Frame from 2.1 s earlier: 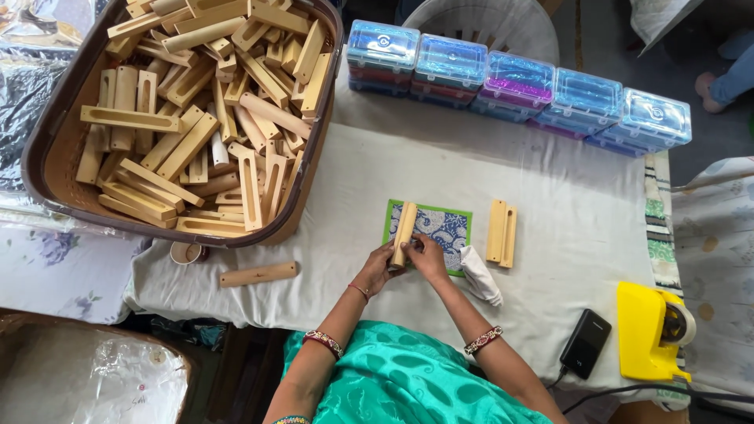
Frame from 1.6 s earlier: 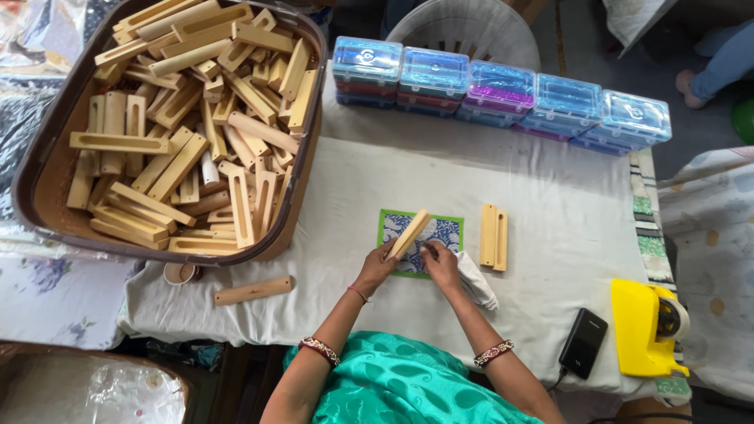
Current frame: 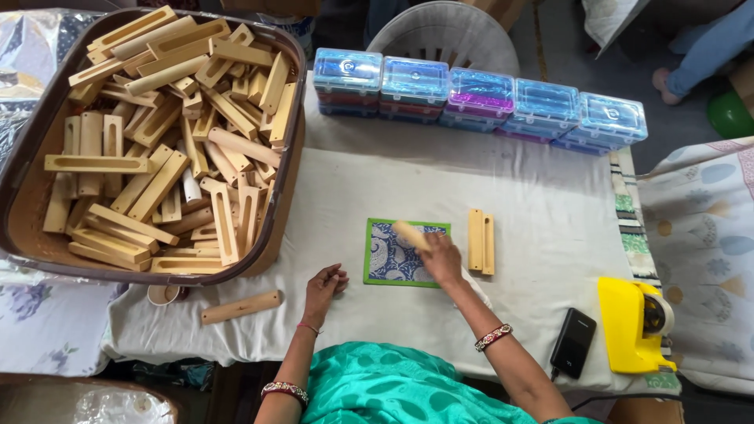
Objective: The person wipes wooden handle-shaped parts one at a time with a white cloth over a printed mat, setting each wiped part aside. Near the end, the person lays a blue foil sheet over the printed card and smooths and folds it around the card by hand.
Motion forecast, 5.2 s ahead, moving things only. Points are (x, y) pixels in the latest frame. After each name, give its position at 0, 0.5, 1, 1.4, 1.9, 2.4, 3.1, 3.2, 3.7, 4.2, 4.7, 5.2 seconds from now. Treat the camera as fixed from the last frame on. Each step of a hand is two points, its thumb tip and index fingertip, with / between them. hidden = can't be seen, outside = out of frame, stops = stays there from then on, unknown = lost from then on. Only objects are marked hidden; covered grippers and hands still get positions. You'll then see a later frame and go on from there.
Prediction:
pair of slotted wooden handles: (413, 237) (459, 226) (465, 227) (455, 227) (441, 222) stops
blue and silver foil sheet: hidden hidden hidden hidden hidden hidden hidden hidden hidden hidden (79, 407) (165, 332)
left hand: (337, 276)/(341, 265) (337, 274)/(342, 265) (336, 274)/(341, 266) (335, 276)/(339, 269) (309, 344)/(310, 335) (224, 399)/(221, 391) (218, 351)/(207, 359) (217, 348)/(209, 357) (181, 335)/(144, 342) (164, 358)/(148, 360) outside (167, 347)/(181, 343)
right hand: (415, 252)/(421, 236) (451, 239)/(469, 232) (453, 239)/(472, 229) (448, 245)/(464, 226) (420, 274)/(421, 262) (434, 265)/(434, 258) (444, 272)/(442, 263) (443, 272)/(441, 263) (445, 269)/(441, 257) (443, 269)/(440, 259) (443, 274)/(440, 263) (431, 271)/(430, 257)

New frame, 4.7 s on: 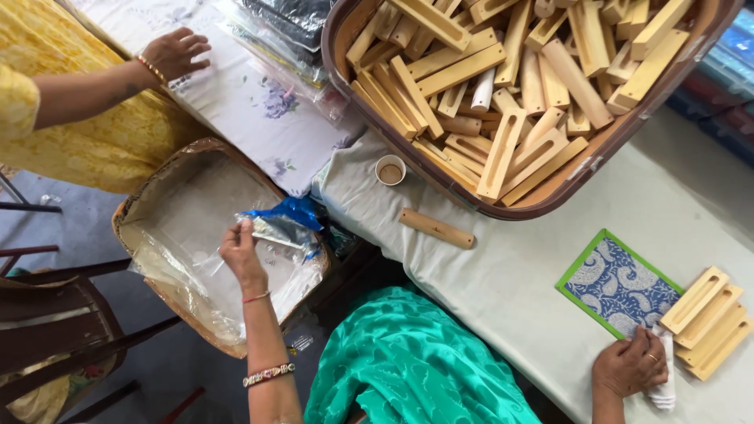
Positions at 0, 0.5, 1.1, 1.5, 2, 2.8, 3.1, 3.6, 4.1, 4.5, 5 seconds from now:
blue and silver foil sheet: (283, 226) (400, 235) (555, 313) (580, 288) (592, 288) (582, 282) (586, 285) (587, 278) (595, 271) (607, 355) (592, 324)
left hand: (249, 221)/(251, 221) (395, 250)/(403, 252) (593, 383)/(604, 368) (555, 280)/(547, 248) (557, 276)/(555, 273) (537, 252)/(528, 260) (540, 254)/(531, 262) (552, 269)/(551, 266) (548, 259)/(547, 247) (578, 265)/(557, 216) (557, 280)/(548, 278)
right hand: (628, 347)/(634, 334) (619, 335)/(631, 323) (602, 326)/(600, 314) (622, 314)/(627, 309) (624, 319)/(633, 315) (569, 337)/(596, 304) (562, 335)/(565, 321) (582, 362)/(604, 348) (583, 344)/(592, 345) (683, 352)/(683, 353) (682, 291)/(712, 282)

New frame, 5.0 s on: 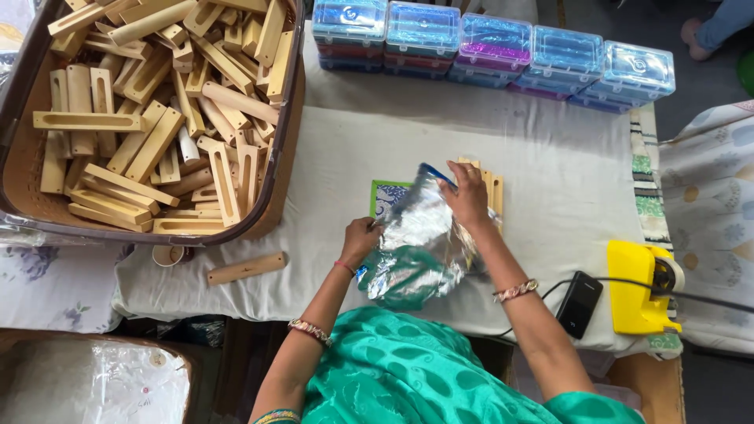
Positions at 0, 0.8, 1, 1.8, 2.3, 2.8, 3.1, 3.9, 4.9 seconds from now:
blue and silver foil sheet: (417, 241) (405, 238) (402, 241) (390, 226) (375, 219) (365, 228) (369, 226) (381, 232) (368, 238)
left hand: (382, 227)/(378, 229) (363, 252)/(342, 247) (344, 261)/(345, 255) (339, 231)/(347, 206) (338, 249)/(323, 239) (326, 249)/(323, 244) (326, 248)/(322, 240) (343, 242)/(314, 209) (317, 213)/(315, 225)
right hand: (439, 180)/(449, 162) (396, 242)/(400, 216) (396, 242)/(402, 218) (414, 216)/(417, 205) (413, 216)/(412, 210) (376, 223)/(379, 201) (380, 220)/(380, 208) (386, 200)/(391, 178) (364, 214)/(364, 192)

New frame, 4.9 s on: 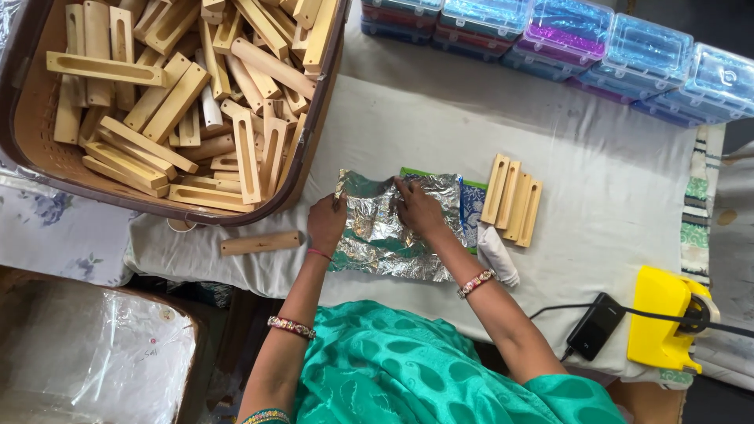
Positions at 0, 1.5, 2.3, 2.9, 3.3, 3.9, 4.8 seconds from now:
blue and silver foil sheet: (395, 227) (415, 228) (416, 228) (422, 231) (423, 232) (418, 234) (423, 238)
left hand: (345, 194)/(340, 206) (369, 273)/(380, 246) (389, 221)/(383, 193) (402, 233)/(401, 206) (405, 248)/(394, 214) (386, 283)/(381, 255) (415, 235)/(411, 205)
right hand: (393, 201)/(397, 177) (425, 203)/(423, 208) (430, 213)/(436, 221) (441, 211)/(458, 195) (404, 217)/(406, 194) (398, 221)/(398, 194) (404, 224)/(406, 195)

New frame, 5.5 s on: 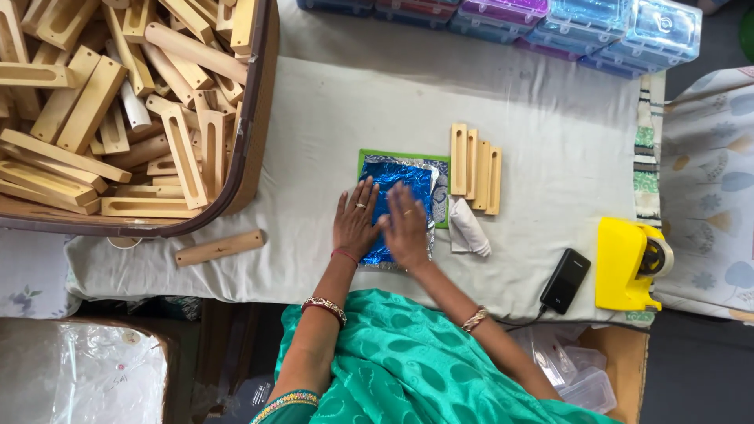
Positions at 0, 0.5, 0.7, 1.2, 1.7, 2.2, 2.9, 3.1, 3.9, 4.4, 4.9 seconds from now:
left hand: (386, 217)/(376, 184) (387, 216)/(375, 184) (387, 215)/(375, 183) (383, 215)/(376, 183) (342, 176)/(329, 152) (380, 196)/(380, 167) (388, 220)/(379, 186) (376, 205)/(356, 176) (400, 240)/(388, 187) stops
right hand: (382, 218)/(391, 190) (425, 227)/(435, 208) (413, 213)/(413, 193) (383, 206)/(391, 181) (390, 202)/(402, 176) (390, 203)/(402, 176) (389, 202)/(401, 175) (390, 202)/(401, 175) (409, 213)/(418, 186) (473, 170)/(485, 164) (459, 170)/(471, 157)

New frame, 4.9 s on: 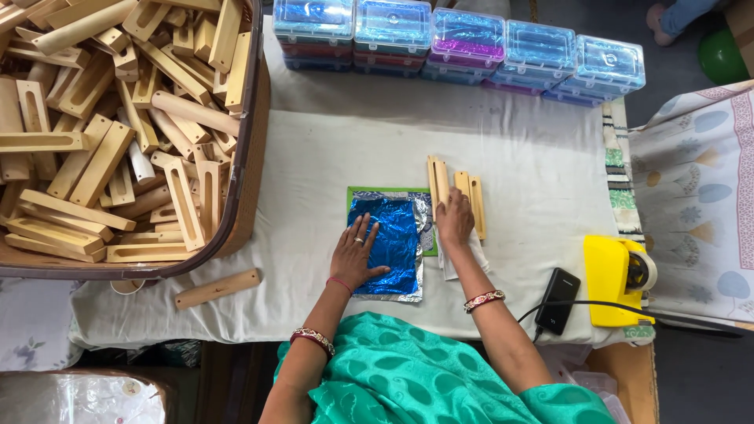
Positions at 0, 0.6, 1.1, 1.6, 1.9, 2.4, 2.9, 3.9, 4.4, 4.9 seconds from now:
pair of slotted wooden handles: (438, 186) (437, 186) (433, 184) (431, 183) (434, 181) (380, 214) (378, 217) (389, 221) stops
left hand: (390, 271)/(376, 221) (390, 271)/(376, 222) (390, 272)/(376, 222) (390, 272)/(377, 222) (391, 272)/(377, 222) (390, 274)/(375, 226) (365, 251)/(358, 230) (361, 232)/(363, 208) stops
right hand: (441, 202)/(450, 189) (438, 195)/(453, 180) (428, 197)/(442, 188) (426, 199)/(443, 181) (435, 200)/(447, 183) (396, 225)/(388, 204) (398, 228)/(389, 207) (421, 235)/(420, 210) (416, 233)/(417, 213) (402, 225)/(409, 201)

